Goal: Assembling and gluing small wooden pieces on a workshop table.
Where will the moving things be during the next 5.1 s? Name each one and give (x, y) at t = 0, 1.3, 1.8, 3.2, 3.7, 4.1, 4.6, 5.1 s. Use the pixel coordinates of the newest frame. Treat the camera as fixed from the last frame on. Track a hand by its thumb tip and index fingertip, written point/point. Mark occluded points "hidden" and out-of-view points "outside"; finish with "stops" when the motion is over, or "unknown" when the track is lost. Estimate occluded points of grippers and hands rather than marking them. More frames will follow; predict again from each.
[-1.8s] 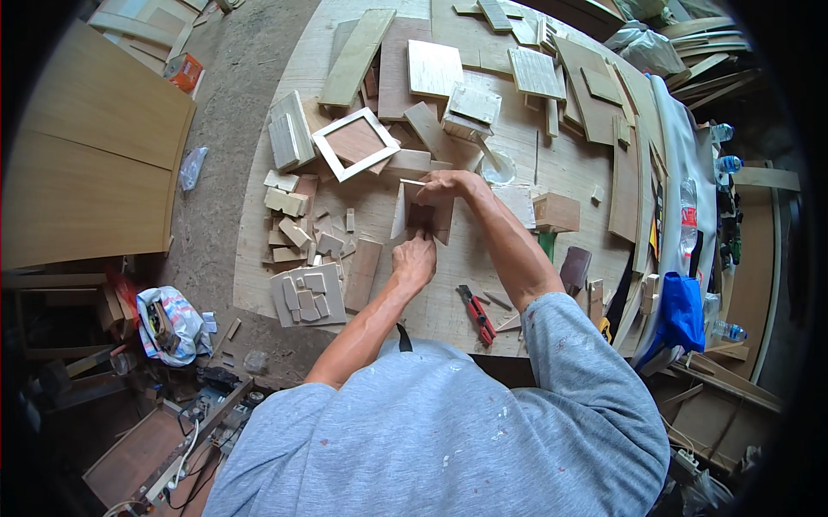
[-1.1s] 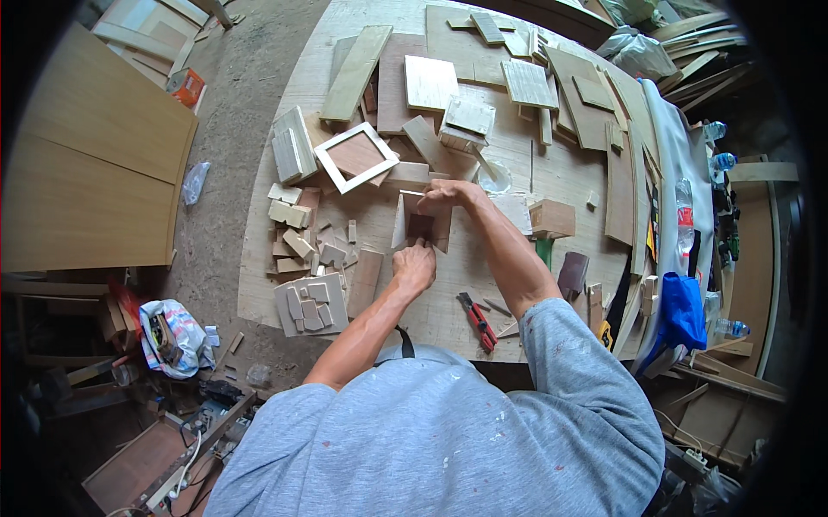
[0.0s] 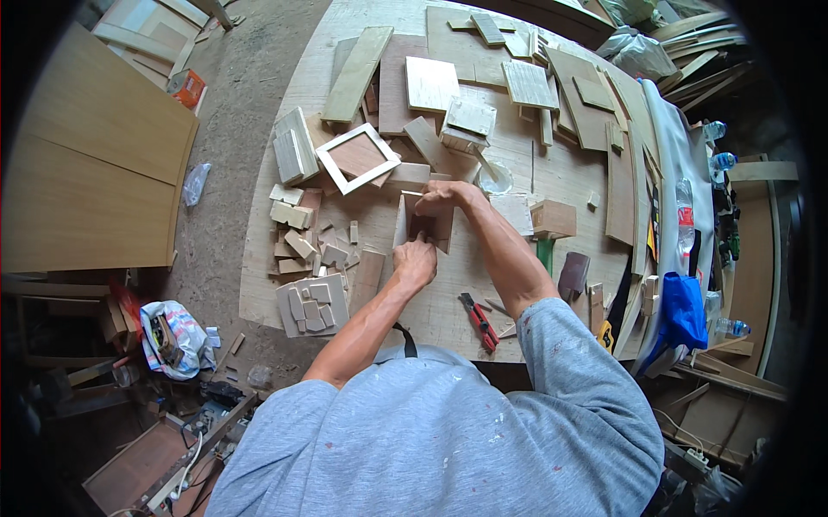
three-sided plywood box: (423, 222) (424, 220) (423, 220) (422, 197) stops
brown rectangular plywood board: (366, 282) (366, 282) (366, 282) (366, 282) (366, 277) (374, 278) (362, 256) (360, 228)
left hand: (425, 256)/(426, 245) (405, 252)/(400, 222) (411, 255)/(406, 223) (396, 182)/(410, 184) (384, 175)/(406, 196) stops
right hand: (419, 210)/(427, 209) (476, 213)/(459, 218) (458, 214)/(436, 214) (462, 195)/(437, 194) (372, 314)/(358, 296) (378, 296)/(384, 272) (380, 279)/(393, 253) (380, 247)/(394, 242)

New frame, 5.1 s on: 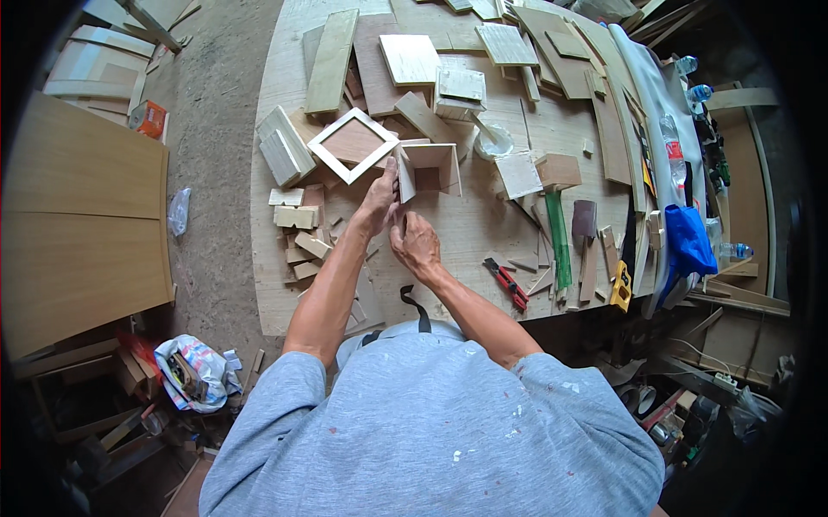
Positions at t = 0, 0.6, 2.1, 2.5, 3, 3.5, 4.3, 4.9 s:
brown rectangular plywood board: (397, 213) (402, 206) (409, 200) stops
left hand: (393, 157)/(404, 170) (390, 154)/(396, 166) (394, 157)/(405, 168) (413, 185)/(392, 169) (421, 217)/(392, 174) (414, 205)/(407, 170) (412, 205)/(406, 171) (423, 208)/(407, 166)
right hand: (395, 230)/(407, 222) (403, 221)/(407, 225) (407, 220)/(411, 228) (408, 224)/(418, 228) (447, 152)/(440, 128) (431, 151)/(416, 146) (432, 153)/(415, 147) (446, 140)/(432, 126)

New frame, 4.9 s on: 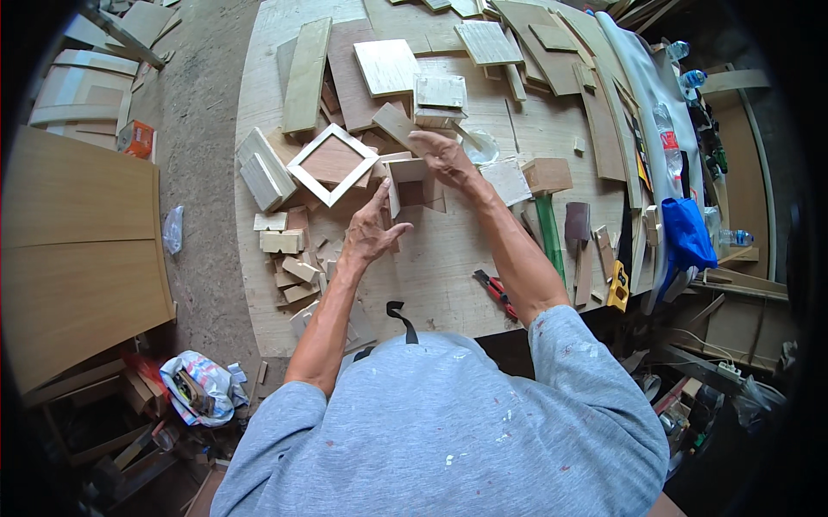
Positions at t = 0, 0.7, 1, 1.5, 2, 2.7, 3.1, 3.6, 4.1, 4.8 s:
left hand: (406, 225)/(387, 182) (391, 179)/(381, 153) (393, 181)/(387, 160) (392, 180)/(388, 164) (392, 180)/(389, 166) (391, 179)/(388, 165) (392, 166)/(382, 147) (378, 146)/(377, 136) (371, 293)/(368, 298) (441, 309)/(434, 314)
right hand: (426, 151)/(411, 137) (443, 170)/(436, 150) (441, 173)/(431, 153) (440, 173)/(431, 155) (438, 174)/(430, 157) (438, 171)/(429, 154) (445, 162)/(441, 147) (413, 237)/(414, 226) (444, 309)/(440, 297) (450, 316)/(446, 311)

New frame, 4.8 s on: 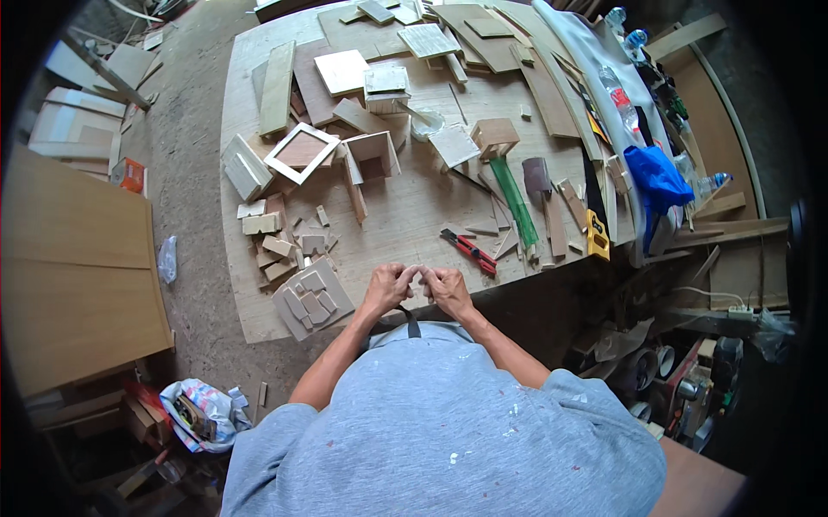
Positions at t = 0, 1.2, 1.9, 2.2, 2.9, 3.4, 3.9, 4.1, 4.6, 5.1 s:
triangular plywood offcut: (506, 243) (506, 243) (506, 243) (506, 243) (506, 243) (483, 226) (456, 231) (459, 228) (501, 185) hidden
left hand: (412, 272)/(407, 279) (432, 263)/(429, 271) (404, 242)/(417, 239) (404, 251)/(407, 260) (384, 262)/(384, 262) (414, 258)/(413, 259) (443, 245)/(436, 231) (446, 246)/(442, 237) (407, 254)/(402, 267) (323, 311)/(326, 320)
right hand: (422, 276)/(419, 275) (437, 275)/(435, 234) (408, 249)/(410, 224) (445, 219)/(445, 209) (504, 245)/(517, 238) (487, 223)/(483, 220) (457, 237)/(450, 218) (470, 227)/(465, 211) (499, 197)/(494, 184) (403, 290)/(398, 285)

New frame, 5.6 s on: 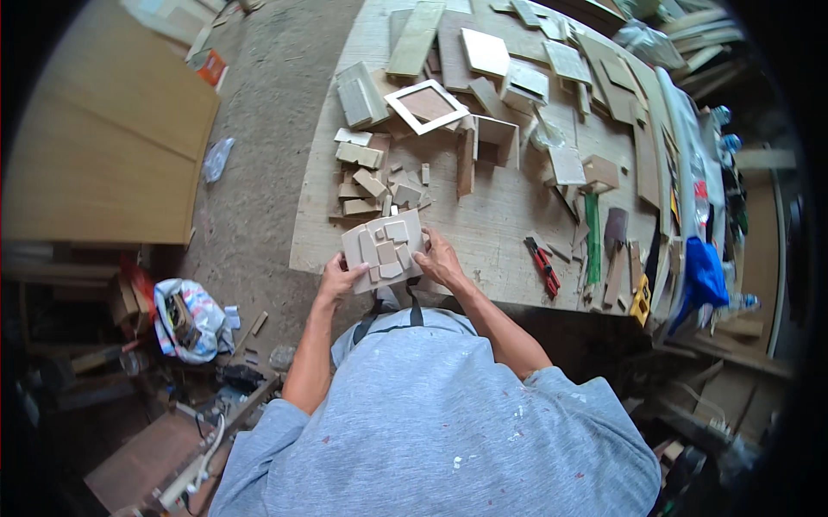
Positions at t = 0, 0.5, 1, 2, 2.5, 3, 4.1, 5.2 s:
plywood panel with small glued tiles: (386, 251) (390, 229) (382, 207) (466, 43) (452, 44) stops
small square plywood piece: (419, 201) (419, 201) (419, 201) (419, 201) (419, 201) (403, 229) (422, 233) (465, 223)
pale wooden block: (369, 182) (369, 182) (369, 182) (369, 182) (371, 185) (364, 188) (364, 198) (423, 220)
left hand: (367, 268)/(355, 255) (374, 227)/(390, 233) (364, 215)/(380, 211) (345, 201)/(350, 212) (377, 202)/(346, 176) (351, 202)/(348, 192) (380, 209)/(386, 199) (448, 222)/(445, 223)
right hand: (416, 253)/(422, 230) (384, 258)/(410, 218) (380, 246)/(396, 200) (486, 68)/(481, 68) (454, 256)/(453, 252) (410, 243)/(421, 210) (422, 227)/(418, 223) (455, 222)/(451, 222)

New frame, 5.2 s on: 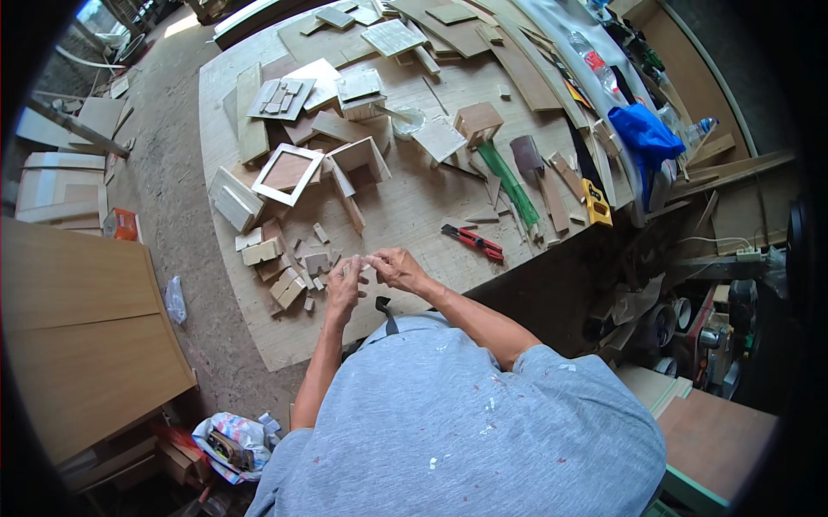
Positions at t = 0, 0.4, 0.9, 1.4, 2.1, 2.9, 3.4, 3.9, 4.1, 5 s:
small square plywood piece: (367, 265) (367, 269) (380, 260) (383, 268) (386, 271) (364, 278) (407, 240) (400, 246) (406, 238) hidden
pale wooden block: (287, 288) (287, 288) (287, 288) (287, 288) (287, 288) (287, 288) (287, 288) (287, 288) (287, 288) (356, 278)
short wooden block: hidden hidden hidden hidden (284, 290) (369, 287) (394, 264) (394, 264) (394, 264) (420, 250)
flat tan wooden piece: hidden hidden hidden hidden (282, 298) (332, 284) (367, 274) (359, 273) (360, 275) (373, 277)
left hand: (364, 263)/(364, 263) (359, 264)/(360, 264) (351, 277)/(340, 260) (300, 279)/(285, 268) (297, 299)/(269, 281) (364, 288)/(362, 282) (362, 295)/(357, 278) (370, 294)/(355, 277) (375, 295)/(356, 279) (362, 286)/(350, 277)
right hand: (369, 260)/(369, 259) (368, 263)/(372, 266) (388, 258)/(386, 259) (391, 269)/(388, 263) (394, 272)/(388, 269) (376, 273)/(372, 276) (413, 246)/(410, 245) (411, 248)/(409, 243) (415, 243)/(416, 238) (419, 264)/(424, 246)

